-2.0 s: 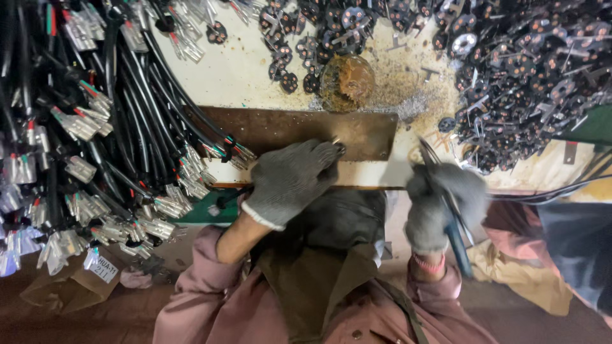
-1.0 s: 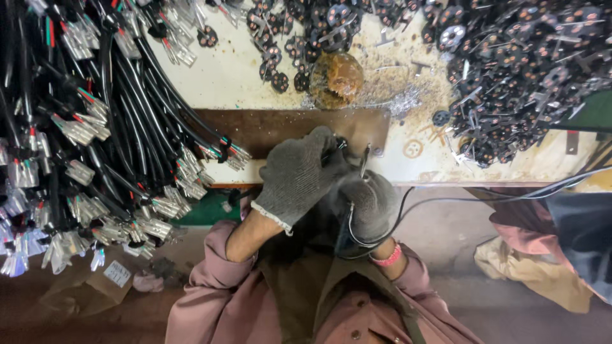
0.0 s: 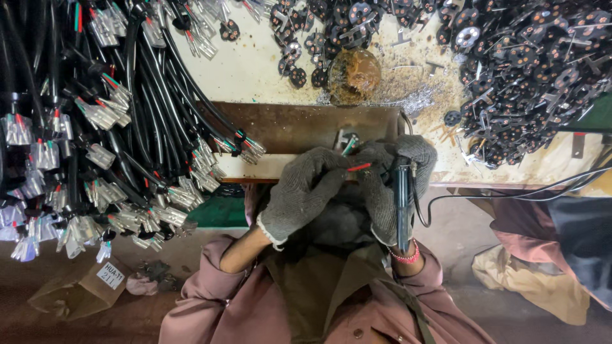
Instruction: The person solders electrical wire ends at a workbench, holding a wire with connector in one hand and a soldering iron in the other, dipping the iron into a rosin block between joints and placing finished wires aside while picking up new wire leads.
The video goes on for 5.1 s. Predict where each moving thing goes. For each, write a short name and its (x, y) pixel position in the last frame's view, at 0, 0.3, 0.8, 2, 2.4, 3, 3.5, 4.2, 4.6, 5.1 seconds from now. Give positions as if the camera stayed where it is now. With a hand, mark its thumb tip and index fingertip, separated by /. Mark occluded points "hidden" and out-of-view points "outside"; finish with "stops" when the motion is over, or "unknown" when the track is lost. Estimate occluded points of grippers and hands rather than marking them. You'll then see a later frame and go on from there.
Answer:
soldering iron with blue handle: (403, 183) (405, 185) (415, 182) (433, 182) (424, 181) (413, 187) (395, 185) (393, 184) (393, 185) (398, 201)
black cable with round contact disc: (344, 161) (347, 158) (344, 152) (289, 60) (317, 36) (346, 151) (354, 149) stops
left hand: (339, 170)/(342, 163) (342, 176)/(343, 164) (340, 167)/(339, 156) (311, 95)/(309, 83) (326, 65)/(325, 58) (348, 176)/(346, 161) (343, 162)/(349, 150) (349, 152)/(346, 144) stops
right hand: (365, 171)/(376, 154) (368, 169)/(395, 148) (375, 169)/(388, 154) (392, 157)/(407, 147) (394, 154)/(419, 150) (383, 159)/(387, 148) (367, 153)/(374, 145) (362, 158)/(365, 136) (359, 156)/(368, 138) (371, 191)/(381, 173)

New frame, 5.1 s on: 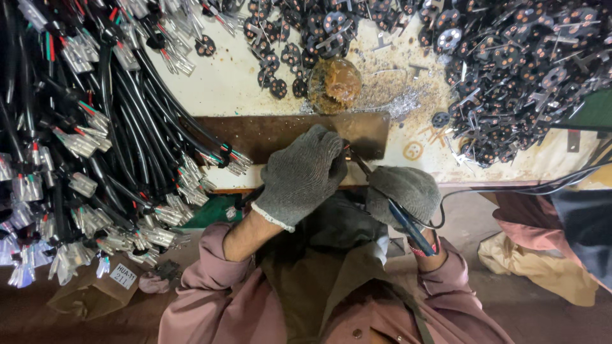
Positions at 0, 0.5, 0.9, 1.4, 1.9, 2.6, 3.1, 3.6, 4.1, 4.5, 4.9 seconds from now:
soldering iron with blue handle: (390, 203) (384, 208) (386, 202) (390, 202) (392, 203) (389, 204) (453, 195) (454, 113) (404, 162) (428, 156) (387, 189)
black cable with round contact disc: (344, 150) (345, 152) (345, 147) (346, 147) (346, 147) (346, 148) (333, 148) (312, 141) (313, 142) stops
small black disc with copper contacts: hidden hidden hidden hidden hidden hidden hidden hidden hidden (383, 120) (379, 138)
left hand: (341, 155)/(335, 149) (345, 170)/(340, 156) (347, 167)/(340, 153) (346, 166)/(341, 153) (349, 171)/(342, 158) (348, 181)/(339, 158) (329, 161)/(326, 152) (305, 150)/(303, 151) (306, 151)/(304, 151) stops
right hand: (364, 193)/(372, 175) (363, 203)/(368, 184) (361, 198)/(371, 178) (364, 196)/(374, 177) (365, 192)/(374, 177) (366, 196)/(374, 180) (440, 176)/(440, 173) (430, 55)/(453, 45) (394, 134)/(398, 116) (387, 135)/(395, 115) (374, 162)/(372, 149)

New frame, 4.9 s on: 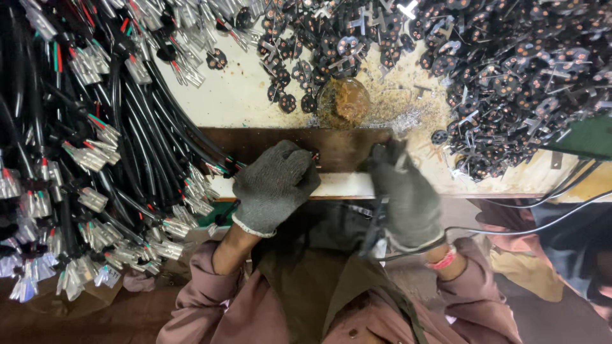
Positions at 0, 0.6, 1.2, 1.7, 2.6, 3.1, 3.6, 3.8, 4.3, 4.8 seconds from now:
soldering iron with blue handle: (384, 199) (416, 211) (394, 186) (405, 191) (418, 179) (411, 179) (411, 214) (433, 217) (392, 198) (398, 207)
black cable with round contact disc: (315, 158) (327, 157) (332, 157) (349, 161) hidden hidden hidden hidden hidden hidden
black cable with red and green leads: (183, 116) (183, 116) (183, 116) (183, 116) (183, 116) (159, 108) (304, 171) (342, 188) (332, 182) (324, 178)
small black disc with copper contacts: (380, 151) (371, 147) (360, 143) (352, 135) stops
left hand: (309, 165)/(307, 163) (323, 169)/(318, 163) (327, 167)/(322, 166) (345, 175)/(342, 165) (311, 180)/(315, 157) (213, 179)/(158, 150) (333, 219)/(340, 198) (333, 195)/(330, 187) (328, 191)/(328, 179) (319, 187)/(323, 175)
right hand: (372, 172)/(371, 160) (388, 175)/(394, 168) (362, 152)/(389, 145) (373, 166)/(390, 151) (393, 158)/(403, 155) (389, 154)/(408, 154) (394, 178)/(397, 164) (375, 183)/(388, 177) (349, 188)/(363, 172) (353, 191)/(354, 177)

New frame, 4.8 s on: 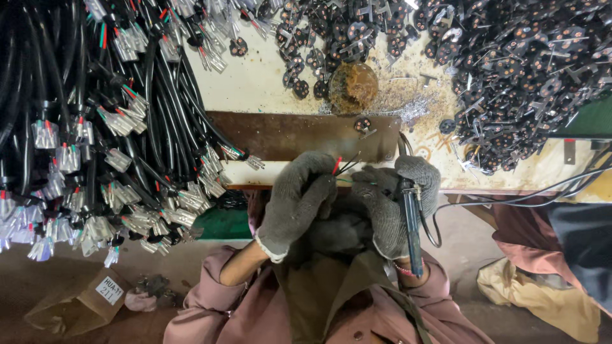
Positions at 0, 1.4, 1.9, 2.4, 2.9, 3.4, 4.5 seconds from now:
soldering iron with blue handle: (409, 205) (410, 199) (409, 181) (392, 188) (379, 183) (395, 208) (389, 205)
black cable with red and green leads: (335, 175) (349, 191) (311, 151) (323, 134) (334, 150) (341, 151) (345, 151)
small black disc with copper contacts: (362, 125) (362, 125) (362, 125) (367, 148) (352, 144) stops
left hand: (330, 183)/(334, 171) (343, 193)/(344, 185) (322, 155)/(316, 148) (332, 128)/(324, 127) (335, 156)/(329, 152) (339, 160)/(335, 157) (348, 166)/(342, 152)
right hand: (363, 190)/(365, 176) (361, 192)/(369, 180) (378, 163)/(402, 146) (357, 166)/(378, 154) (349, 164)/(366, 146) (377, 203)/(383, 184) (371, 194)/(380, 180)

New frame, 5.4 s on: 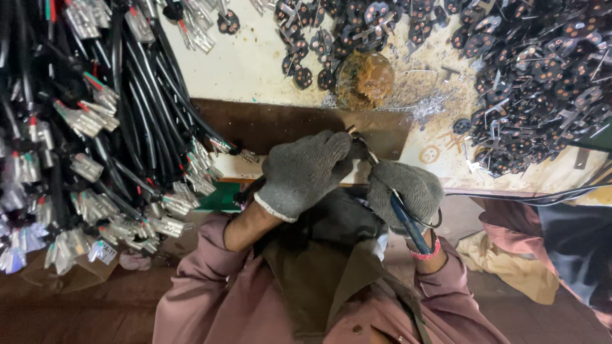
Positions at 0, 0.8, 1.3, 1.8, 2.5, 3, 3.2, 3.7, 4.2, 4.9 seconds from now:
soldering iron with blue handle: (395, 199) (437, 203) (433, 205) (384, 208) (401, 203) (402, 197) (403, 199) (414, 188) (432, 183) (389, 188)
black cable with red and green leads: (347, 143) (345, 139) (357, 145) (356, 146) (348, 154) (342, 161) (343, 161) (344, 165) (321, 74) (345, 172)
small black disc with copper contacts: (356, 139) (354, 138) (365, 144) (362, 142) (362, 136) (348, 143) (350, 146) (342, 140) (306, 48) (355, 149)
left hand: (349, 162)/(345, 146) (345, 157)/(340, 149) (357, 154)/(352, 153) (356, 157)/(350, 151) (350, 167)/(350, 145) (342, 180)/(341, 170) (343, 181)/(344, 171) (346, 178)/(346, 172) (330, 95)/(323, 94) (345, 180)/(345, 171)
right hand: (372, 188)/(379, 176) (418, 181)/(416, 174) (428, 183)/(428, 165) (363, 182)/(367, 169) (366, 172)/(375, 169) (394, 188)/(407, 158) (380, 187)/(389, 161) (374, 174)/(402, 161) (394, 153)/(428, 151) (360, 173)/(372, 149)

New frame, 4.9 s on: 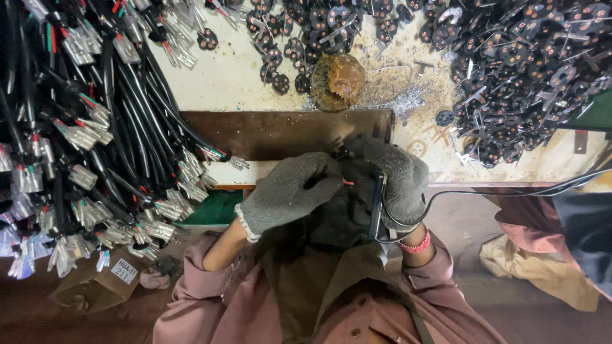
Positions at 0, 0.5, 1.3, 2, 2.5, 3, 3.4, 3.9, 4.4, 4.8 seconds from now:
soldering iron with blue handle: (380, 186) (380, 188) (399, 211) (386, 202) (387, 201) (386, 203) (378, 204) (379, 202) (376, 205) (439, 203)
black cable with red and green leads: (336, 174) (340, 155) (340, 150) stops
left hand: (336, 182)/(335, 172) (333, 161)/(334, 147) (336, 154)/(333, 144) (339, 160)/(337, 148) (341, 156)/(338, 142) (339, 158)/(338, 147) (343, 169)/(338, 151) (341, 165)/(337, 146) (338, 166)/(335, 150) (334, 156)/(332, 146)
right hand: (350, 174)/(359, 149) (350, 165)/(356, 142) (365, 184)/(377, 166) (359, 197)/(370, 179) (361, 192)/(371, 175) (359, 197)/(371, 177) (357, 195)/(362, 180) (359, 194)/(365, 176) (358, 197)/(364, 179) (421, 179)/(423, 169)

